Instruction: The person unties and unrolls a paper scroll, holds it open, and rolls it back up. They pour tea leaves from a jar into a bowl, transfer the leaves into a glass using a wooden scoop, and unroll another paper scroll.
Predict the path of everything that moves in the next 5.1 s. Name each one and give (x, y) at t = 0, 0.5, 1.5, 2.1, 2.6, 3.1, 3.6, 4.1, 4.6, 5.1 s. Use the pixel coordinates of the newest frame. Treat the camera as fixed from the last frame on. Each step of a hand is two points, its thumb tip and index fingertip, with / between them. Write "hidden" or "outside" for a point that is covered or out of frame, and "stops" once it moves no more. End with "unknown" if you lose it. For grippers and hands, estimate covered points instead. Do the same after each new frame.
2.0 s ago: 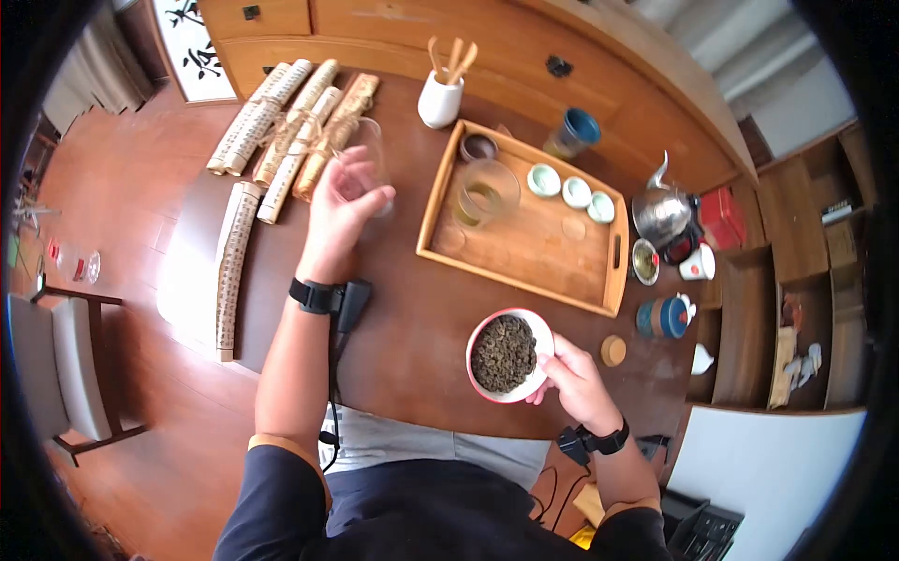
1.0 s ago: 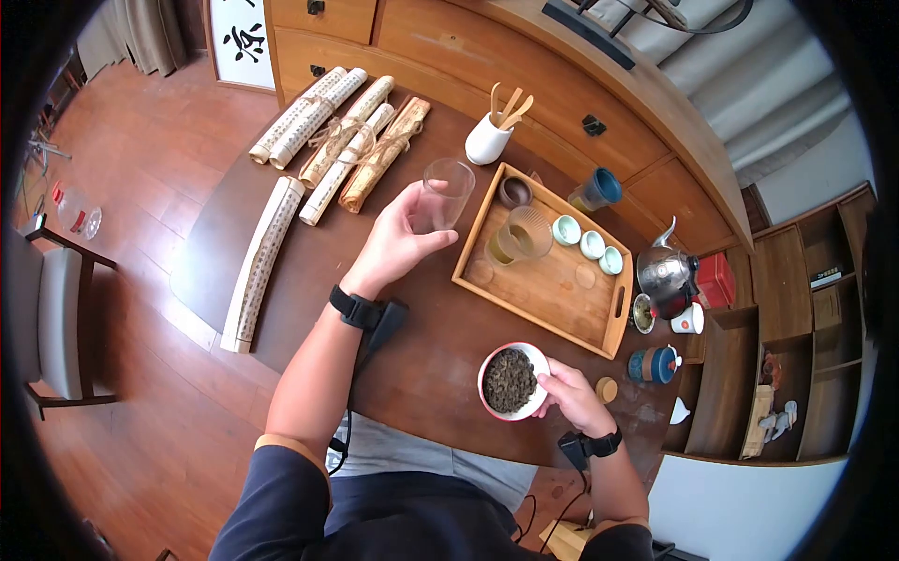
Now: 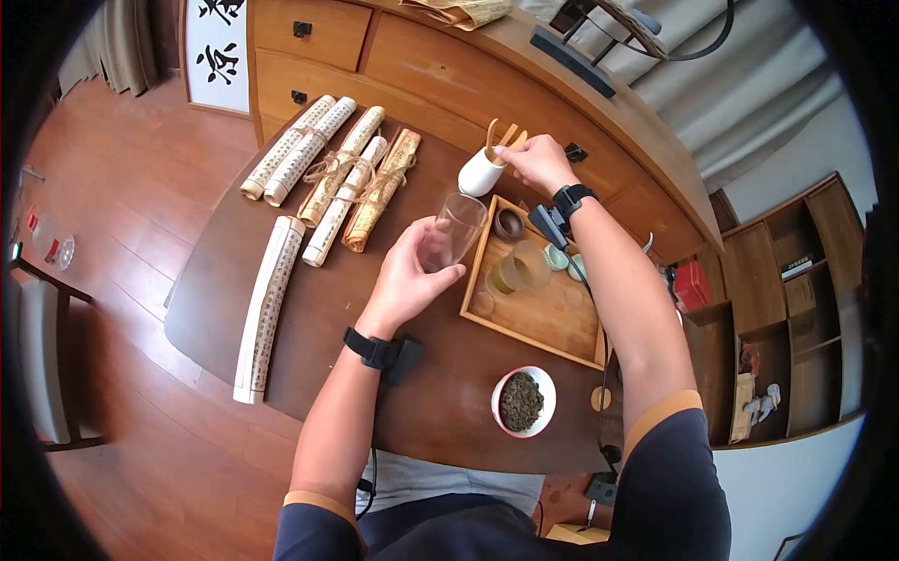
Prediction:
clear drinking glass: (452, 233) (454, 234) (471, 361) (476, 363) (477, 380) (496, 382) (493, 385) (494, 381) (484, 378) (482, 376)
wooden tea scoop: (508, 150) (574, 183) (579, 404) (557, 399) (553, 394) (584, 392) (570, 387) (606, 392) (571, 405) (556, 400)
left hand: (462, 270)/(445, 226) (466, 275)/(452, 232) (482, 397)/(480, 342) (484, 402)/(482, 345) (480, 411)/(482, 357) (494, 410)/(500, 360) (487, 410)/(503, 363) (491, 409)/(496, 358) stops
right hand: (499, 153)/(514, 171) (617, 183)/(610, 200) (598, 406)/(592, 407) (583, 395)/(571, 397) (585, 391)/(572, 393) (619, 387)/(606, 388) (605, 387)/(599, 383) (636, 399)/(635, 392) (591, 401)/(586, 401) (576, 395)/(568, 394)

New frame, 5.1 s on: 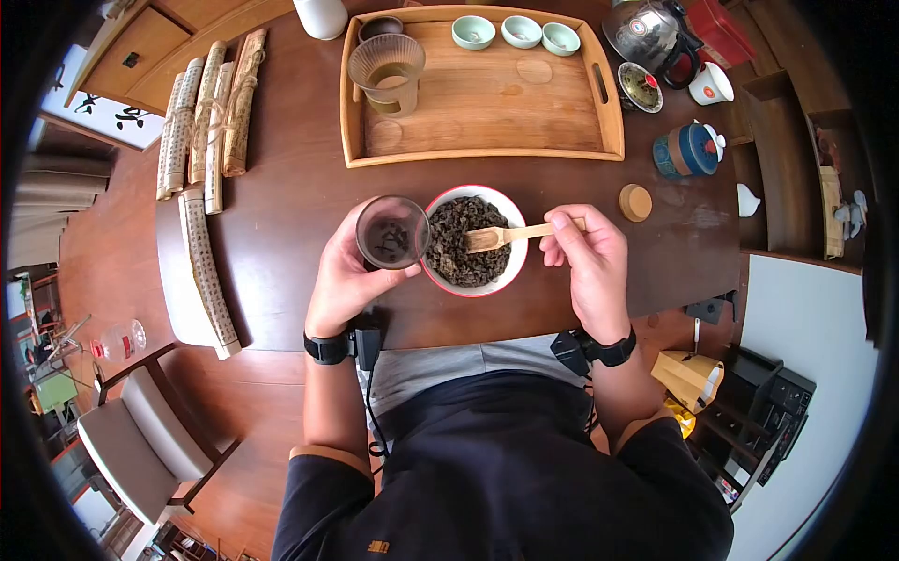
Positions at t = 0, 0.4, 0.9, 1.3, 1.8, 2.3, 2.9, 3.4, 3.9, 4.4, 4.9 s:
wooden tea scoop: (523, 233) (523, 231) (548, 221) (479, 219) (558, 213) (533, 225) (537, 230) (531, 229) (527, 229) (530, 229) (528, 218)
right hand: (560, 216)/(549, 216) (573, 214)/(559, 218) (612, 194)/(593, 197) (545, 213)/(538, 197) (624, 208)/(612, 204) (552, 233)/(560, 227) (572, 217)/(569, 218) (569, 204)/(556, 212) (581, 202)/(565, 210) (589, 201)/(571, 209) (613, 178)/(587, 186)

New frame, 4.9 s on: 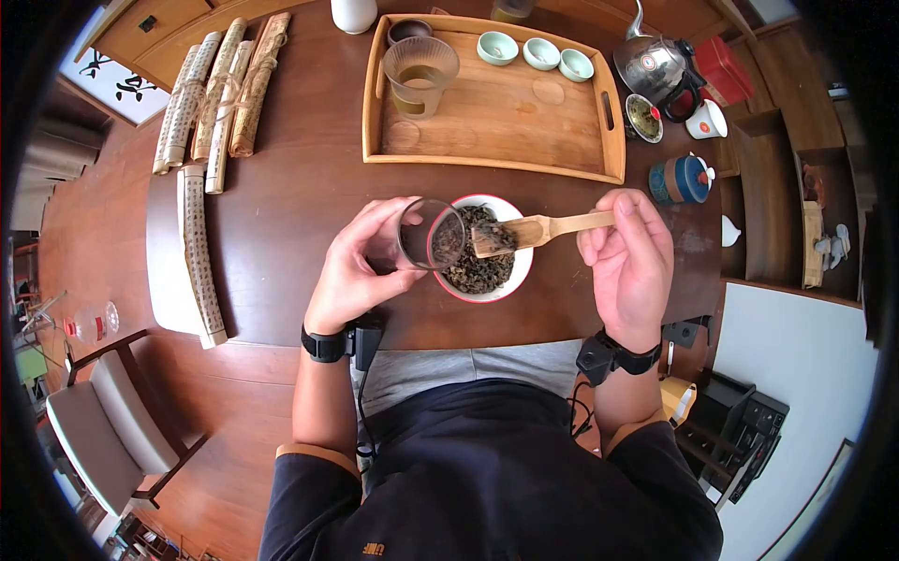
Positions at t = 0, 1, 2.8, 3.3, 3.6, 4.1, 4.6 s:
wooden tea scoop: (548, 227) (540, 257) (547, 243) (541, 241) (541, 241) (533, 242) (530, 240)
right hand: (628, 198)/(604, 202) (591, 253)/(583, 246) (580, 236)/(575, 237) (576, 231)/(564, 232) (579, 230)/(566, 233) (572, 228)/(557, 233) (568, 229)/(557, 218)

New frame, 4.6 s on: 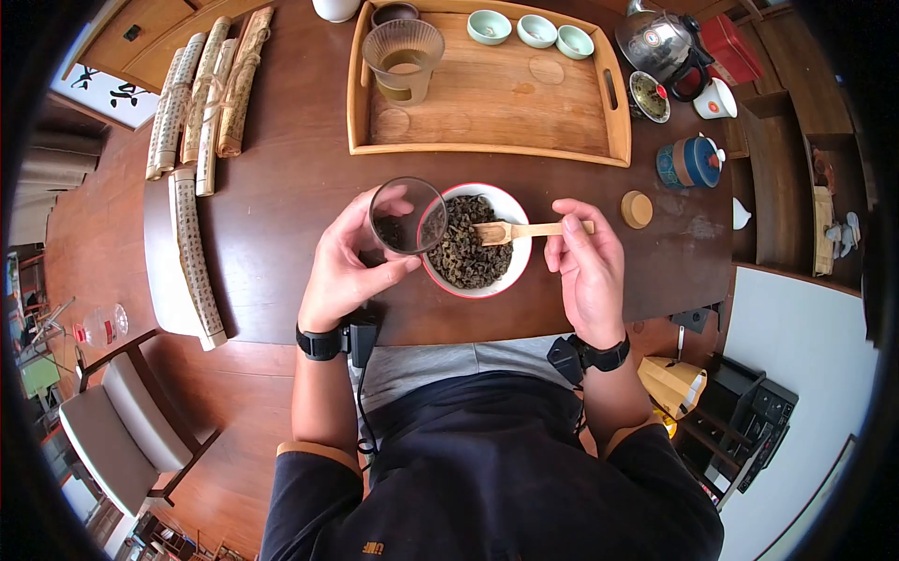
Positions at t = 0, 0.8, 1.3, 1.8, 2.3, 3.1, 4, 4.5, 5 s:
wooden tea scoop: (528, 230) (530, 231) (552, 209) (491, 219) (564, 224) (530, 247) (542, 223) stops
right hand: (569, 218)/(557, 206) (585, 214)/(568, 215) (624, 189)/(603, 191) (558, 224)/(540, 202) (640, 238)/(630, 218) (551, 271)/(546, 254) (571, 212)/(562, 211) stops

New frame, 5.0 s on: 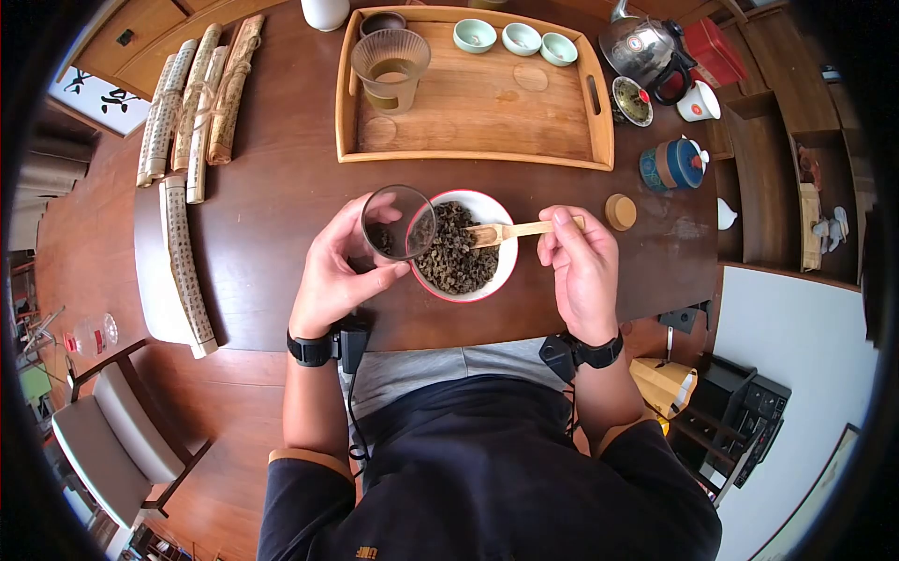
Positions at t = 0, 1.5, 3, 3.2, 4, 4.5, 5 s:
wooden tea scoop: (521, 230) (520, 230) (503, 223) (552, 211) (526, 228) (513, 231) (536, 235)
right hand: (560, 214)/(543, 215) (579, 210)/(557, 214) (563, 253)/(553, 227) (630, 222)/(608, 206) (565, 223)/(557, 217) (536, 246)/(533, 233) (555, 240)/(556, 229)

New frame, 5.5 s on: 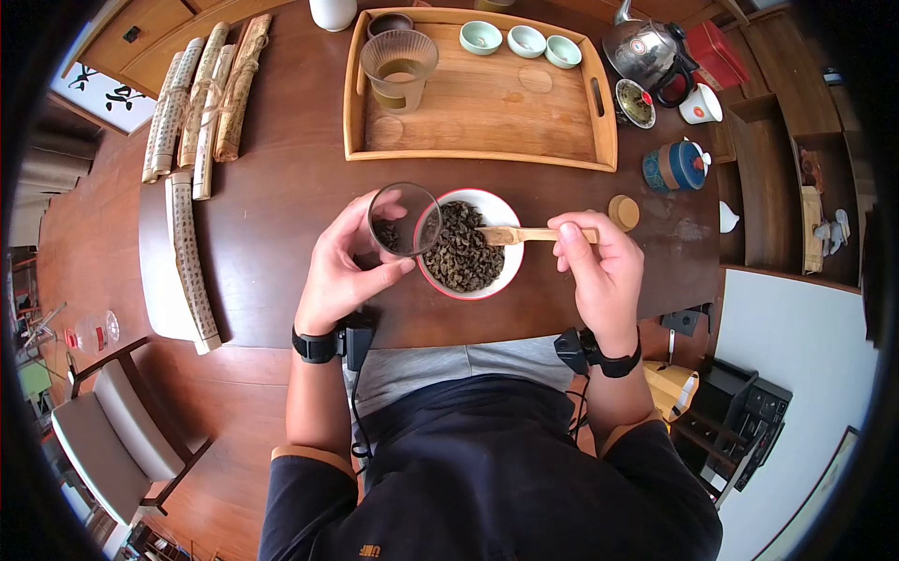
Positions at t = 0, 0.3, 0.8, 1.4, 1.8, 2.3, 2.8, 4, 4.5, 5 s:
wooden tea scoop: (534, 234) (530, 230) (523, 231) (525, 230) (546, 226) (487, 226) (552, 236) (527, 236) stops
right hand: (563, 226)/(553, 225) (567, 215)/(551, 218) (559, 215)/(540, 219) (579, 211)/(560, 215) (609, 204)/(589, 208) (554, 231)/(536, 216) (605, 233)/(594, 225) (567, 219)/(548, 221) stops

